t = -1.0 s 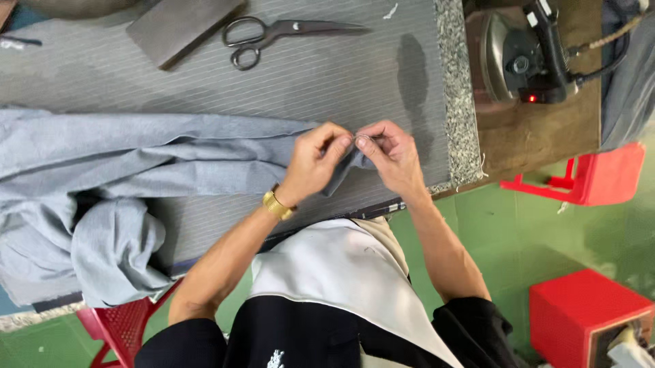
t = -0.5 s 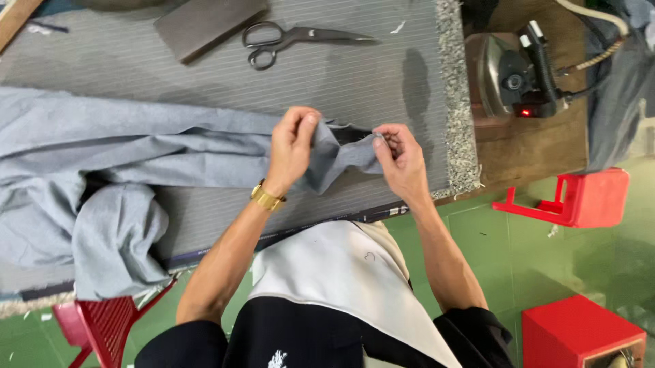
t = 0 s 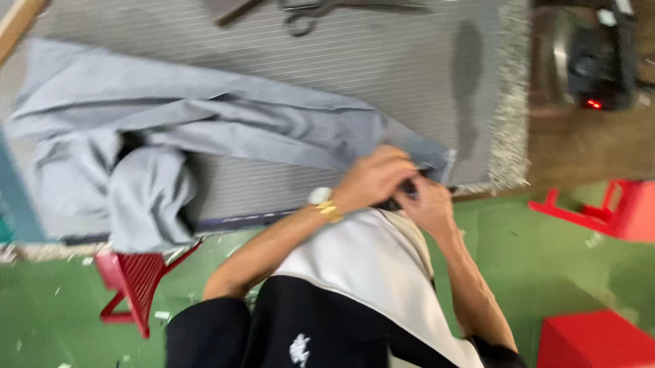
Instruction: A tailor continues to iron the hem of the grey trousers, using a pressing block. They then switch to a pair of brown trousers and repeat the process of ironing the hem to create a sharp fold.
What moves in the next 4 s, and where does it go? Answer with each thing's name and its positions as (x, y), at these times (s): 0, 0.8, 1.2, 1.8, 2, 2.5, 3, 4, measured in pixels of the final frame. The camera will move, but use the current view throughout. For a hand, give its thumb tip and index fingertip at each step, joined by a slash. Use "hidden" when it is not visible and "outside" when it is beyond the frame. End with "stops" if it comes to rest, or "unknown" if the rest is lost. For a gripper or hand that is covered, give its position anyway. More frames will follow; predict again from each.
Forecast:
grey trousers: (200, 123) (187, 127) (193, 98) (193, 81) (175, 96) (191, 93) (199, 88) (191, 93)
left hand: (409, 170)/(413, 168) (239, 106)/(236, 85) (145, 21)/(142, 26) (416, 129)/(412, 105) (435, 119)/(420, 120) (324, 32)/(309, 62) (381, 82)/(358, 78) (255, 4)/(250, 28)
right hand: (395, 190)/(406, 181) (441, 161)/(444, 183) (452, 135)/(455, 154) (425, 134)/(427, 128) (442, 129)/(454, 119) (421, 156)/(420, 139) (368, 117)/(362, 107) (378, 176)/(376, 174)

